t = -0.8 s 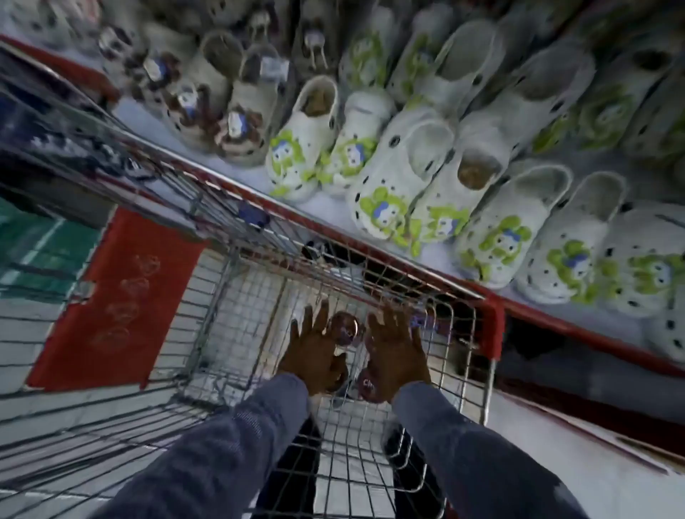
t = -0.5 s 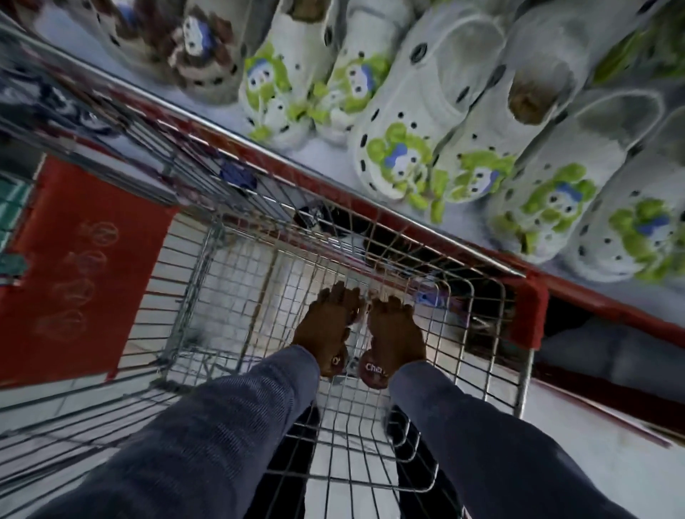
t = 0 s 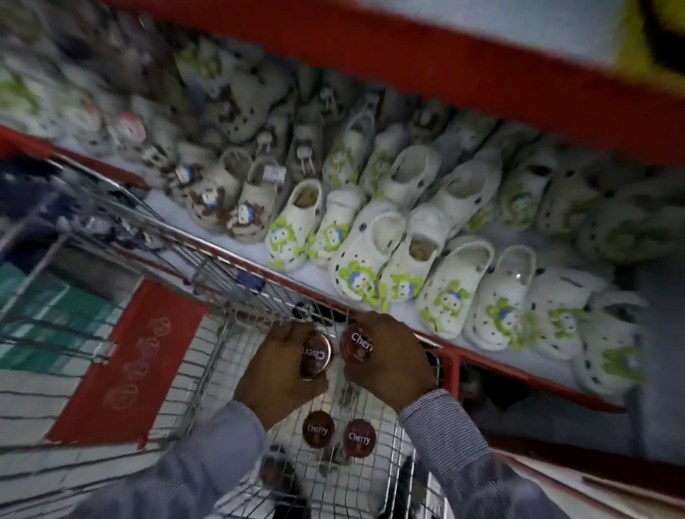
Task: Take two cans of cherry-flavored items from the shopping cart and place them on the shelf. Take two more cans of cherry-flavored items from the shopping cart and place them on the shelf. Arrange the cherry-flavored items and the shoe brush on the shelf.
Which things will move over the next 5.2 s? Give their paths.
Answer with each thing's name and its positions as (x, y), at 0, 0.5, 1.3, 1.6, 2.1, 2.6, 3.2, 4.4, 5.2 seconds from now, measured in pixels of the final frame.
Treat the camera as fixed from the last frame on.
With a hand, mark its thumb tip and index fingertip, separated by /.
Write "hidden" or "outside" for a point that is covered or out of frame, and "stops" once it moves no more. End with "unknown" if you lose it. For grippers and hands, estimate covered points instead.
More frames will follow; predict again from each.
round dark red Cherry polish tin: (314, 354) (352, 113) outside outside outside outside outside outside outside
round dark red Cherry polish tin: (359, 344) (508, 77) outside outside (531, 1) (531, 1) (531, 1) (531, 1) outside
round dark red Cherry polish tin: (318, 429) (318, 429) (318, 429) (318, 429) (318, 429) (318, 429) hidden outside (442, 32)
round dark red Cherry polish tin: (360, 438) (360, 438) (360, 438) (360, 438) (360, 438) (360, 438) hidden (540, 16) (517, 54)
left hand: (321, 381)/(321, 340) (390, 188)/(396, 43) outside outside (389, 275)/(391, 197) (321, 435)/(319, 384) (312, 440)/(321, 401) outside outside
right hand: (346, 373)/(352, 334) (477, 135)/outside (505, 2)/outside (516, 6)/outside (447, 272)/(452, 207) (346, 445)/(352, 392) (356, 440)/(356, 408) (537, 1)/outside outside

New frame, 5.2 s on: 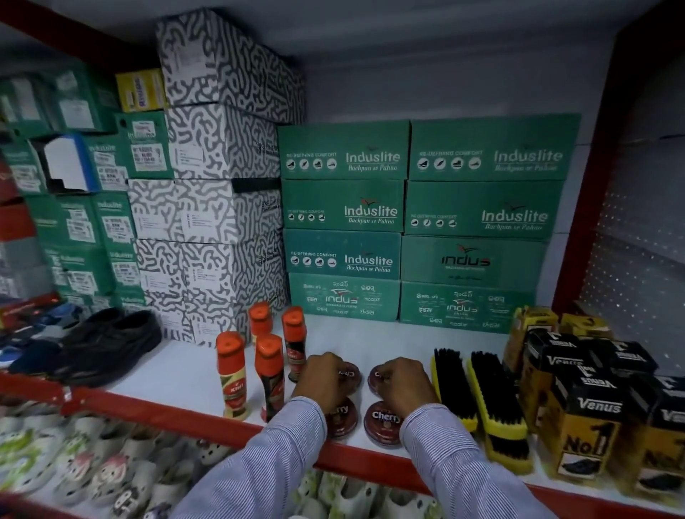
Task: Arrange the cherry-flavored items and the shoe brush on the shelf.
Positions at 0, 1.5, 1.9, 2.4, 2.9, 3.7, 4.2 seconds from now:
left hand: (359, 376)/(360, 370) (336, 432)/(342, 398) (336, 433)/(342, 398) (335, 432)/(341, 397) (417, 422)/(427, 386) (453, 424)/(481, 377) (552, 410)/(607, 359)
right hand: (380, 384)/(372, 387) (369, 429)/(371, 412) (371, 425)/(372, 415) (369, 426)/(370, 413) (479, 401)/(469, 368) (512, 428)/(493, 375) (664, 424)/(672, 364)

